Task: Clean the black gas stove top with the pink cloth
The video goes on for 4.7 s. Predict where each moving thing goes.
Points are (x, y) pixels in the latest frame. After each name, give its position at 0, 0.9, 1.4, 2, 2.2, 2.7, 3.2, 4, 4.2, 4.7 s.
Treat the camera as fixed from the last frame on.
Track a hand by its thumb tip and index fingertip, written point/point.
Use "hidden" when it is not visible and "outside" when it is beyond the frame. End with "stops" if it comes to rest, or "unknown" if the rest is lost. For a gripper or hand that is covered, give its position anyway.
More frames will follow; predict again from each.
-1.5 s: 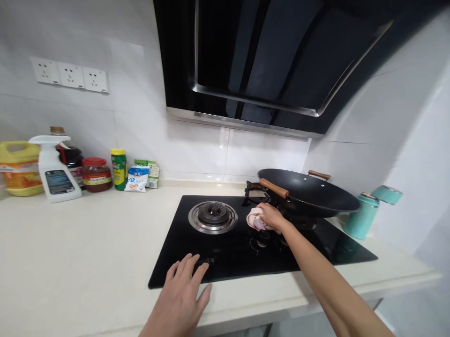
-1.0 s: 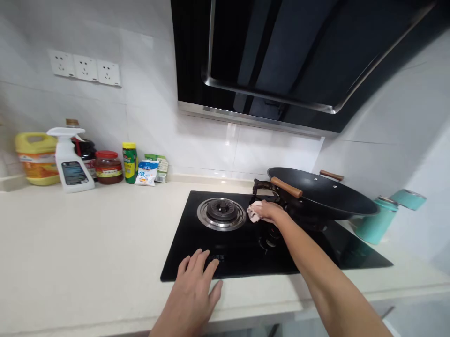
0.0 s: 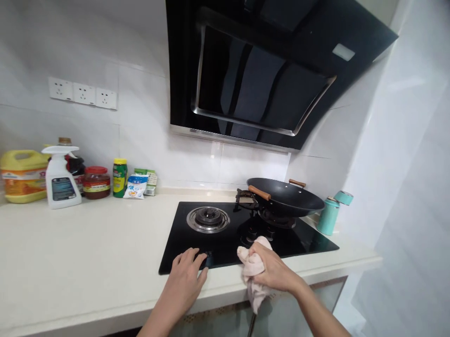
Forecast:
pink cloth: (256, 271) (256, 232) (253, 231) (255, 231) (258, 237) (204, 250) (279, 252) (245, 260) (266, 253) (272, 250)
left hand: (202, 267)/(205, 255) (202, 268)/(207, 258) (203, 266)/(207, 257) (203, 268)/(207, 257) (203, 267)/(207, 257) (198, 254)/(202, 249) (204, 265)/(203, 254) stops
right hand: (258, 279)/(253, 261) (258, 228)/(258, 223) (258, 241)/(256, 225) (260, 242)/(260, 236) (264, 249)/(265, 242) (211, 273)/(211, 260) (291, 268)/(291, 257) (259, 268)/(255, 252) (286, 251)/(284, 249) (287, 235)/(285, 229)

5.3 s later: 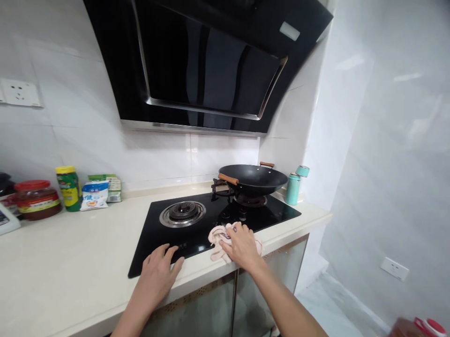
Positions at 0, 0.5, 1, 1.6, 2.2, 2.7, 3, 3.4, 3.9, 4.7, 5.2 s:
pink cloth: (225, 242) (230, 233) (241, 236) (253, 238) (232, 258) (289, 227) (274, 244) (296, 234) (285, 237) (195, 283) (203, 297)
left hand: (178, 258)/(176, 249) (175, 257)/(175, 249) (175, 257)/(175, 248) (177, 255)/(176, 247) (175, 255)/(176, 248) (176, 257)/(176, 248) (177, 257)/(176, 248) (178, 257)/(176, 247) (184, 257)/(180, 249) (190, 279)/(187, 258) (207, 310)/(211, 266)
right hand: (222, 241)/(226, 233) (232, 223)/(228, 219) unknown

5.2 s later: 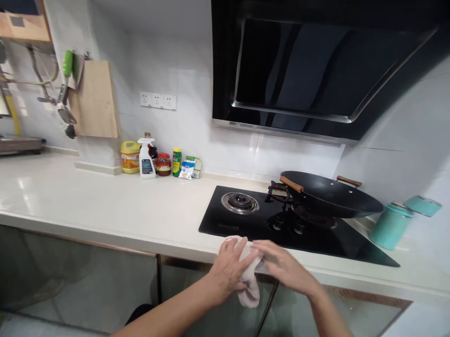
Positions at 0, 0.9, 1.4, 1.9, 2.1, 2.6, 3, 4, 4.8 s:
pink cloth: (245, 271) (245, 267) (151, 252) (189, 255) (225, 261) (270, 269) (216, 261) (190, 256) (163, 258)
left hand: (245, 284)/(257, 252) (251, 272)/(252, 256) (143, 254)/(157, 235) (185, 265)/(194, 240) (233, 271)/(234, 248) (277, 272)/(283, 262) (215, 266)/(223, 256) (190, 259)/(196, 242) (155, 262)/(175, 240)
right hand: (266, 261)/(253, 245) (289, 236)/(284, 241) (283, 238)/(279, 244) (280, 237)/(279, 246) (280, 236)/(279, 246) (283, 237)/(281, 246) (283, 238)/(283, 249) (279, 238)/(281, 249) (281, 240)/(282, 250)

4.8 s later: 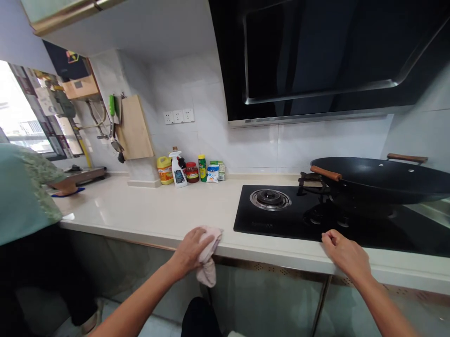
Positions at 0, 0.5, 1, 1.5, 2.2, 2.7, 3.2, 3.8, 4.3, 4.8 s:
pink cloth: (207, 254) (177, 226) (186, 225) (236, 210) (199, 211) (226, 189) (240, 190) (230, 222) (241, 190) (253, 183)
left hand: (202, 257)/(215, 238) (180, 223)/(173, 209) (189, 227)/(184, 213) (236, 206)/(234, 201) (203, 210)/(195, 201) (230, 187)/(223, 185) (242, 189)/(239, 188) (233, 224)/(233, 217) (244, 191)/(242, 187) (259, 182)/(259, 181)
right hand: (324, 234)/(326, 244) (324, 236)/(327, 245) (318, 234)/(321, 244) (297, 234)/(298, 233) (302, 243)/(301, 237) unknown

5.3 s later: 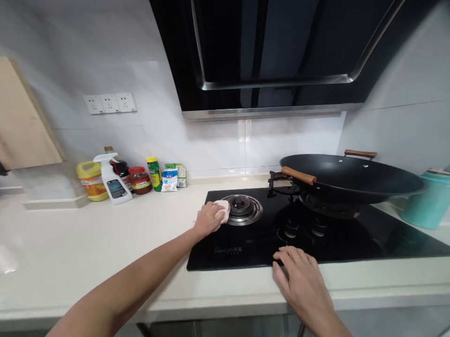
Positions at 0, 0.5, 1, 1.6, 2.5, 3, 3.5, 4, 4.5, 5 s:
pink cloth: (219, 212) (262, 255) (254, 255) (208, 232) (241, 191) (262, 203) (247, 220) (225, 246) (263, 213) (282, 198)
left hand: (221, 212)/(224, 209) (271, 265)/(275, 254) (231, 228)/(236, 225) (200, 210)/(204, 208) (217, 231)/(215, 222) (218, 230)/(217, 224) (217, 226)/(217, 225) (209, 221)/(214, 222) (212, 224)/(214, 222) (213, 227)/(215, 223)
right hand: (277, 264)/(275, 259) (281, 261)/(278, 255) (249, 258)/(252, 235) (201, 240)/(198, 222) (241, 193)/(244, 187) (258, 209)/(261, 203) unknown

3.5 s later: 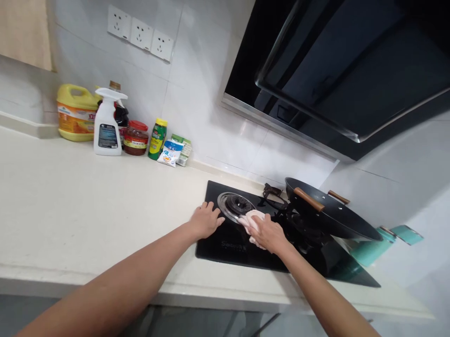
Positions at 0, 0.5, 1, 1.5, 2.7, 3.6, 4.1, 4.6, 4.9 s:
pink cloth: (250, 221) (235, 240) (262, 218) (276, 211) (284, 254) (308, 237) (307, 235) (333, 255) (314, 239)

